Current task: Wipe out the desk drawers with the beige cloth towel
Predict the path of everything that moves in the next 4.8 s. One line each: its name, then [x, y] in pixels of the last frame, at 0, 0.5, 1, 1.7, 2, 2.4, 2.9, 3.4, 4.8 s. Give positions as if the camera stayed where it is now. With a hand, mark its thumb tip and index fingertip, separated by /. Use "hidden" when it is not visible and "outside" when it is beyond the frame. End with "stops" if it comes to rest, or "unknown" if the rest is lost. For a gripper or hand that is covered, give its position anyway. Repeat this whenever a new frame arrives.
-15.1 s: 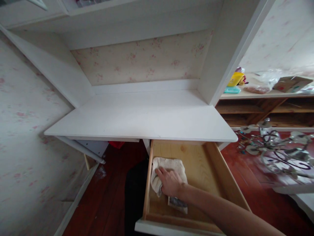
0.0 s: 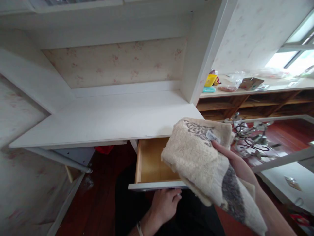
beige cloth towel: [206, 164] [221, 180] [197, 166] [182, 151] [183, 151] [190, 143] [159, 144] [140, 148] [175, 144]
wooden drawer with white front: [159, 167] [170, 146] [169, 143] [165, 141] stops
left hand: [180, 197]/[184, 194] [171, 156]/[173, 156] [165, 149]/[169, 143] [121, 125]/[120, 123] stops
right hand: [204, 143]/[190, 143] [222, 169]/[214, 164] [199, 161]/[196, 157] [179, 145]/[178, 142] [179, 147]/[180, 141] [187, 140]/[186, 133] [157, 139]/[155, 134] [140, 144]/[140, 141] [173, 140]/[172, 135]

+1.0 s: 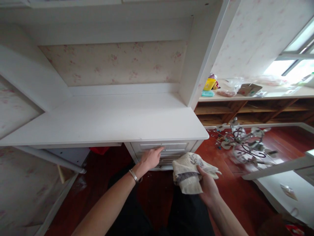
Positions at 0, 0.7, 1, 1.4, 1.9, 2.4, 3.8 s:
beige cloth towel: [191, 172] [177, 155] [178, 156] [186, 148] [153, 148] [134, 151] [170, 149]
left hand: [159, 153]/[164, 147] [115, 126]/[115, 124] stops
right hand: [194, 167]/[191, 163] [175, 149]/[174, 146] [175, 152]/[176, 145] [182, 144]/[182, 137] [151, 142]/[150, 137] [134, 147]/[134, 144] [168, 144]/[167, 139]

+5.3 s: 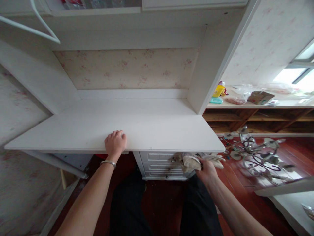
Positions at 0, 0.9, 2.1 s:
beige cloth towel: [195, 162] [149, 163] [205, 168]
right hand: [195, 158]/[195, 150] [148, 159]/[148, 155] [208, 162]/[204, 152]

